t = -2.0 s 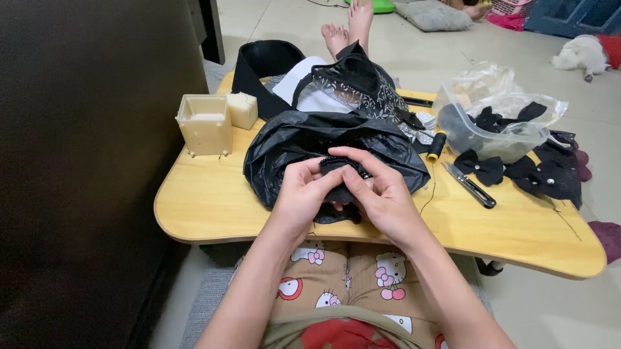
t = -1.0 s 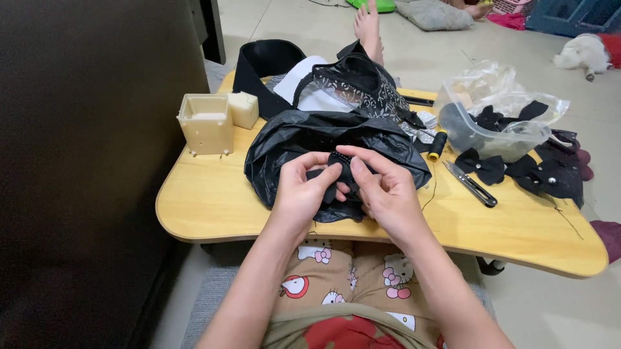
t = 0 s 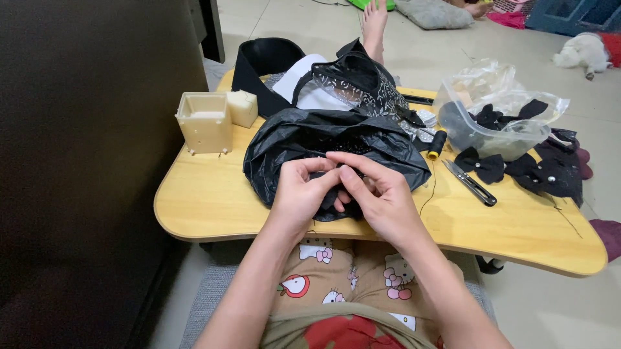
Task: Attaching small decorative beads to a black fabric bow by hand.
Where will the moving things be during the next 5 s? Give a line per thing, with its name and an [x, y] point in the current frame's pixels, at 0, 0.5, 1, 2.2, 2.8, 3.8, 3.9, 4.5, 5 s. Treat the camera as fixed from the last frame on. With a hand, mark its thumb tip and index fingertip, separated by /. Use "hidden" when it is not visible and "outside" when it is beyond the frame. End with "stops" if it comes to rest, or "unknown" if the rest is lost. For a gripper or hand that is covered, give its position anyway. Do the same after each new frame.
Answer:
left hand: [344, 170]/[348, 172] [342, 169]/[349, 173] [343, 167]/[349, 171] [342, 162]/[347, 167] [340, 160]/[345, 166] [344, 161]/[347, 166] [344, 161]/[347, 166] [344, 164]/[347, 168] [339, 158]/[343, 163]

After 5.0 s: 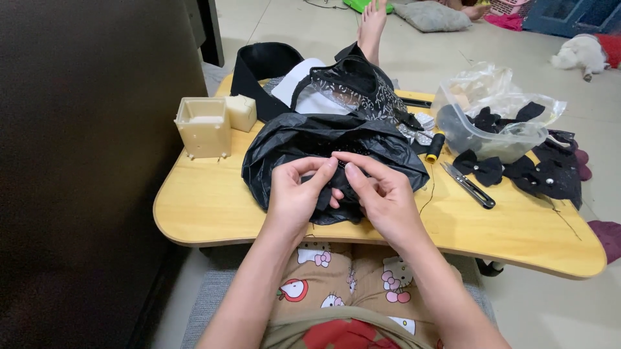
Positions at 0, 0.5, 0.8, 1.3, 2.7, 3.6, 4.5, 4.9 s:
black fabric bow with beads: [332, 186] [322, 178] [320, 172] [325, 174] [269, 119] [186, 157] [276, 177] [306, 187]
sewing needle with black thread: hidden [339, 154] [341, 158] [358, 161] [437, 149] [470, 141] [396, 156] [337, 183]
left hand: [335, 160]/[339, 165] [324, 153]/[328, 159] [318, 150]/[319, 149] [321, 156]/[321, 147] [286, 135]/[271, 137] [197, 166]/[204, 152] [292, 165]/[290, 166] [322, 184]/[323, 183]
right hand: [349, 168]/[336, 155] [354, 166]/[340, 152] [353, 169]/[343, 155] [366, 163]/[349, 163] [446, 149]/[437, 156] [476, 142]/[472, 152] [403, 154]/[392, 147] [345, 194]/[341, 183]

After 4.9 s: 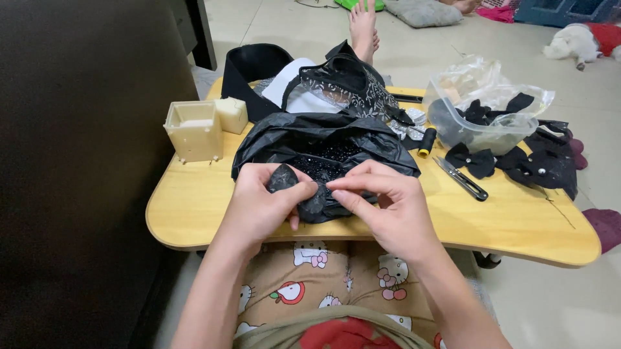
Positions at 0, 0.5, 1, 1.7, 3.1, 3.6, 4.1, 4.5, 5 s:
black fabric bow with beads: [296, 191] [298, 191] [299, 193] [313, 196] [232, 161] [288, 167] [313, 179] [313, 180] [309, 182]
sewing needle with black thread: [326, 186] [329, 190] [328, 191] [337, 186] [424, 148] [339, 173] [333, 166] [344, 167] [358, 169]
left hand: [312, 187]/[313, 186] [307, 192]/[312, 188] [308, 197]/[314, 194] [318, 198]/[324, 191] [237, 159]/[244, 159] [294, 163]/[299, 156] [316, 166]/[325, 160] [316, 169]/[325, 164] [318, 178]/[326, 176]
right hand: [335, 197]/[330, 186] [341, 195]/[333, 192] [342, 195]/[332, 192] [338, 196]/[342, 180] [425, 152]/[420, 154] [342, 177]/[341, 172] [337, 177]/[335, 174] [344, 169]/[344, 166] [367, 153]/[361, 151]

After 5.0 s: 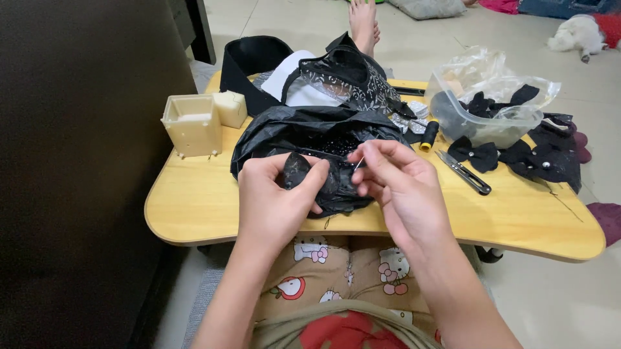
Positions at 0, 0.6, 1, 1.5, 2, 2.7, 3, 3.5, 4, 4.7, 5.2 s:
black fabric bow with beads: [309, 175] [289, 172] [295, 175] [299, 179] [242, 180] [235, 183] [252, 183] [274, 181] [277, 180] [277, 182] [284, 183]
sewing needle with black thread: [359, 163] [367, 163] [344, 167] [369, 158] [510, 119] [495, 129] [457, 133] [318, 182] stops
left hand: [318, 171]/[326, 169] [303, 165]/[309, 164] [307, 168]/[315, 167] [312, 179]/[321, 179] [256, 177]/[259, 185] [249, 181]/[250, 184] [267, 181]/[266, 189] [287, 183]/[290, 182] [291, 182]/[294, 181] [291, 184]/[296, 182] [297, 183]/[300, 183]
right hand: [368, 146]/[362, 144] [379, 155]/[372, 153] [349, 173]/[345, 158] [383, 145]/[374, 142] [526, 119]/[519, 122] [501, 127]/[496, 128] [461, 130]/[459, 132] [329, 188]/[322, 186] [328, 188]/[321, 187] [328, 189]/[320, 188] [323, 188]/[321, 181]

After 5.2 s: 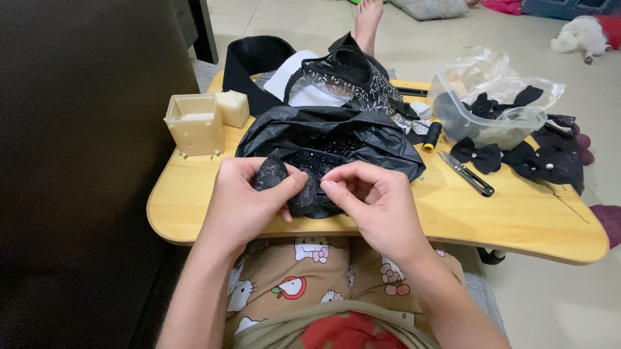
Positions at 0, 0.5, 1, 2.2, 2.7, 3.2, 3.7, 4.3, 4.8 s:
black fabric bow with beads: [285, 182] [308, 192] [288, 181] [288, 170] stops
sewing needle with black thread: [319, 179] [320, 177] [371, 142] [328, 170] [326, 170] [327, 168] [328, 168] [335, 162] [334, 165]
left hand: [298, 182]/[301, 182] [319, 188]/[320, 202] [303, 173]/[301, 198] [302, 160]/[299, 157] [305, 163]/[307, 158] [307, 167]/[311, 163] [306, 167]/[311, 162] [308, 167]/[310, 162] [303, 160]/[304, 158]
right hand: [324, 188]/[322, 181] [324, 179]/[321, 175] [373, 134]/[369, 141] [336, 177]/[330, 173] [337, 180]/[329, 177] [337, 179]/[329, 177] [339, 180]/[329, 180] [343, 174]/[336, 173] [341, 179]/[336, 178]

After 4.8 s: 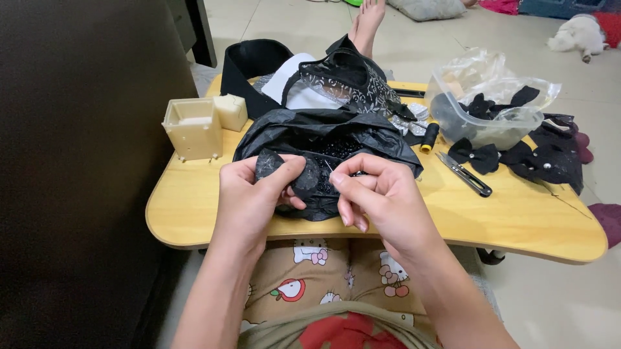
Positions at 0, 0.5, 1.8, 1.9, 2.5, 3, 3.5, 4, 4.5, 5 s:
black fabric bow with beads: [287, 172] [289, 174] [244, 186] [249, 190] [241, 182] [269, 194] [270, 192] [270, 190] [266, 191] [260, 187]
sewing needle with black thread: [330, 167] [330, 162] [519, 120] [515, 120] [495, 135] [508, 125] [478, 134] [420, 147] hidden hidden
black-handled thread snips: [466, 175] [466, 175] [466, 175] [466, 175] [466, 175] [466, 175] [466, 175] [449, 173] [438, 172] [457, 158]
left hand: [300, 162]/[300, 160] [305, 165]/[306, 164] [258, 183]/[261, 185] [265, 189]/[267, 191] [256, 184]/[245, 168] [281, 188]/[281, 187] [277, 179]/[277, 180] [288, 178]/[284, 182] [282, 181]/[279, 184] [278, 176]/[271, 184]
right hand: [338, 180]/[333, 179] [339, 176]/[332, 175] [529, 118]/[534, 119] [525, 119]/[531, 119] [499, 134]/[503, 138] [518, 123]/[516, 124] [476, 135]/[482, 135] [425, 155]/[421, 156] [449, 172]/[447, 170] [478, 155]/[472, 142]

